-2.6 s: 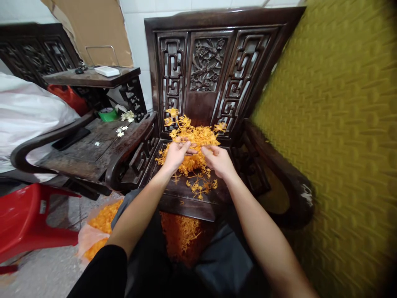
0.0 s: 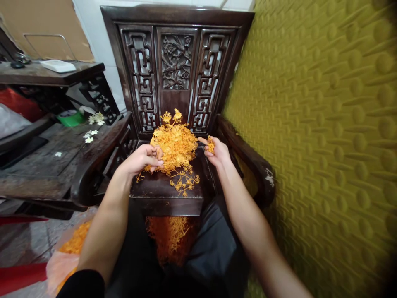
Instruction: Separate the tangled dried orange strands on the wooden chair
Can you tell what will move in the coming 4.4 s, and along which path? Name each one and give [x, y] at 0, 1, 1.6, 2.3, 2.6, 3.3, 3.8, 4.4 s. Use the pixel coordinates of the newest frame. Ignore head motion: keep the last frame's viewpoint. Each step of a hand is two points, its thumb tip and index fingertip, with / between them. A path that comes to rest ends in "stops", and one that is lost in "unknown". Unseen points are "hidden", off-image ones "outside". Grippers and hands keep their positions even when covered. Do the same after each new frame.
orange branched sprig: [166, 134] [157, 128] [144, 125] [154, 127] [155, 129] [164, 144] [167, 156] [171, 153]
handful of orange florets: [211, 146] [191, 153] hidden hidden [195, 156] [199, 159] hidden hidden
left hand: [164, 164]/[158, 160] [163, 155]/[156, 154] [148, 143]/[140, 142] [154, 157]/[146, 153] [152, 159]/[145, 155] [166, 160]/[159, 155] [174, 168]/[164, 162] [171, 164]/[161, 156]
right hand: [209, 134]/[210, 137] [187, 137]/[183, 145] [208, 134]/[207, 141] [191, 139]/[194, 147] [190, 139]/[186, 150] [191, 144]/[186, 145] [174, 154]/[172, 157] [193, 143]/[192, 145]

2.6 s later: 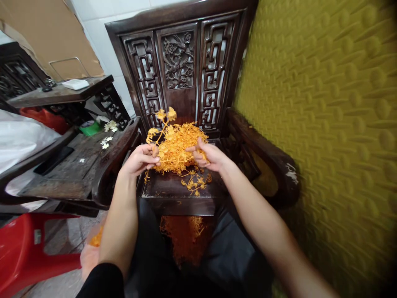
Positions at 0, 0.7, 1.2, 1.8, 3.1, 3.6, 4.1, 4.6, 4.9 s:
orange branched sprig: [160, 132] [170, 145] [174, 157] [178, 154] [165, 244] outside outside [199, 206] [183, 195]
handful of orange florets: [203, 156] [206, 158] hidden hidden [260, 263] outside outside [218, 173] [218, 136]
left hand: [160, 161]/[152, 157] [173, 161]/[166, 157] [181, 168]/[171, 163] [178, 164]/[169, 158] [183, 266]/[175, 250] outside outside/[194, 251] [208, 177]/[195, 173] [184, 154]/[171, 154]
right hand: [196, 139]/[194, 150] [196, 144]/[192, 145] [180, 155]/[180, 158] [201, 142]/[200, 144] [223, 251]/[213, 222] outside outside/[209, 295] [204, 170]/[200, 166] [209, 132]/[213, 138]

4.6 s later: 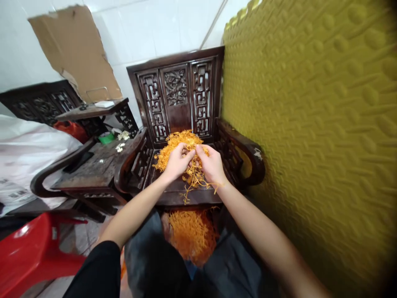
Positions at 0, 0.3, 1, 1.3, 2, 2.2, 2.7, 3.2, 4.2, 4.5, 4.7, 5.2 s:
orange branched sprig: [195, 174] [184, 172] [188, 168] [188, 166] [190, 168] [190, 168] [191, 167] [193, 165] [180, 157] [189, 165] [193, 151] [196, 153]
handful of orange florets: [205, 151] [207, 133] [202, 153] [203, 147] [199, 154] [198, 155] [198, 154] [223, 131] [188, 158] [195, 151] [201, 146] [205, 144]
left hand: [199, 152]/[191, 153] [184, 143]/[175, 145] [194, 161]/[196, 168] [192, 153]/[193, 163] [191, 163]/[188, 172] [191, 164]/[188, 172] [192, 167]/[186, 175] [193, 165]/[186, 174] [174, 146]/[180, 146] [170, 139]/[186, 142] [172, 140]/[187, 141] [175, 137]/[190, 140]
right hand: [196, 147]/[195, 150] [200, 130]/[204, 135] [193, 149]/[192, 155] [193, 147]/[198, 152] [189, 158]/[189, 158] [189, 159]/[190, 160] [191, 157]/[191, 160] [211, 129]/[217, 135] [180, 161]/[179, 154] [187, 152]/[189, 150] [194, 143]/[197, 144] [201, 142]/[201, 141]

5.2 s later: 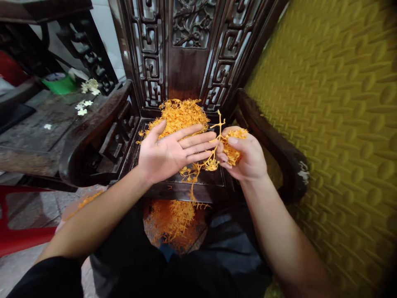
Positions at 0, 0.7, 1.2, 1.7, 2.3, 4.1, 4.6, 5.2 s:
orange branched sprig: [209, 157] [191, 173] [192, 164] [121, 231] hidden hidden hidden hidden
handful of orange florets: [234, 146] [248, 135] [208, 154] [255, 141] hidden hidden hidden hidden
left hand: [177, 120]/[204, 128] [198, 139]/[186, 143] [195, 146]/[187, 144] [174, 145]/[166, 147] [220, 185]/[213, 157] unknown
right hand: [227, 139]/[224, 135] [239, 118]/[240, 124] [191, 155]/[193, 159] [256, 119]/[251, 128] [219, 139]/[192, 147] [199, 150]/[163, 155] [171, 194]/[170, 183] [171, 204]/[169, 200]

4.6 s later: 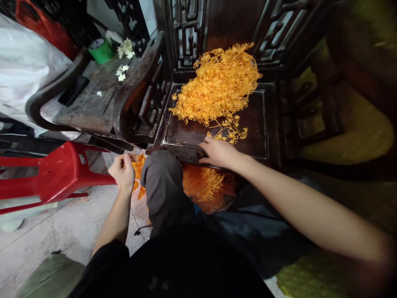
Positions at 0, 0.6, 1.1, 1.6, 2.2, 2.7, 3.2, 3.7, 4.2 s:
orange branched sprig: [228, 130] [228, 130] [221, 136] [226, 139] [253, 104] [236, 108] [210, 123] [215, 137] [213, 126]
left hand: [127, 155]/[131, 157] [212, 120]/[208, 130] [219, 126]/[215, 131] [223, 141]/[231, 124] [223, 114]/[219, 115] [231, 113]/[222, 109] [226, 103]/[226, 97] [232, 101]/[226, 102] [224, 101]/[217, 102]
right hand: [203, 158]/[202, 148] [203, 167]/[201, 164] [225, 143]/[223, 133] [230, 135]/[227, 138] [372, 33]/[355, 28] [236, 96]/[235, 78] [222, 83]/[226, 82] [236, 68]/[233, 96] [327, 24]/[292, 68]

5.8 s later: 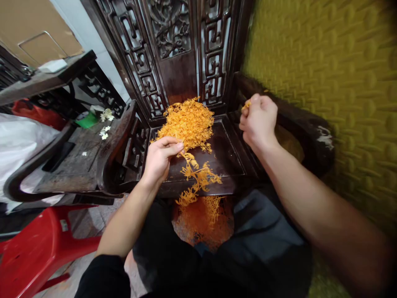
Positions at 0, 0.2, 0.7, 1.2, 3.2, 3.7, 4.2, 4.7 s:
orange branched sprig: [197, 176] [191, 175] [191, 168] [183, 173] [182, 180] [182, 159] [186, 160] [190, 163]
left hand: [188, 143]/[183, 142] [185, 140]/[179, 139] [198, 145]/[191, 143] [182, 134]/[177, 137] [188, 145]/[177, 144] [174, 130]/[166, 133] [186, 134]/[177, 129] [181, 144]/[180, 131]
right hand: [249, 96]/[240, 112] [209, 130]/[210, 131] [195, 140]/[201, 148] [219, 120]/[219, 119] [234, 103]/[231, 116] [198, 152]/[200, 156] [191, 141]/[197, 148] [196, 139]/[199, 139]

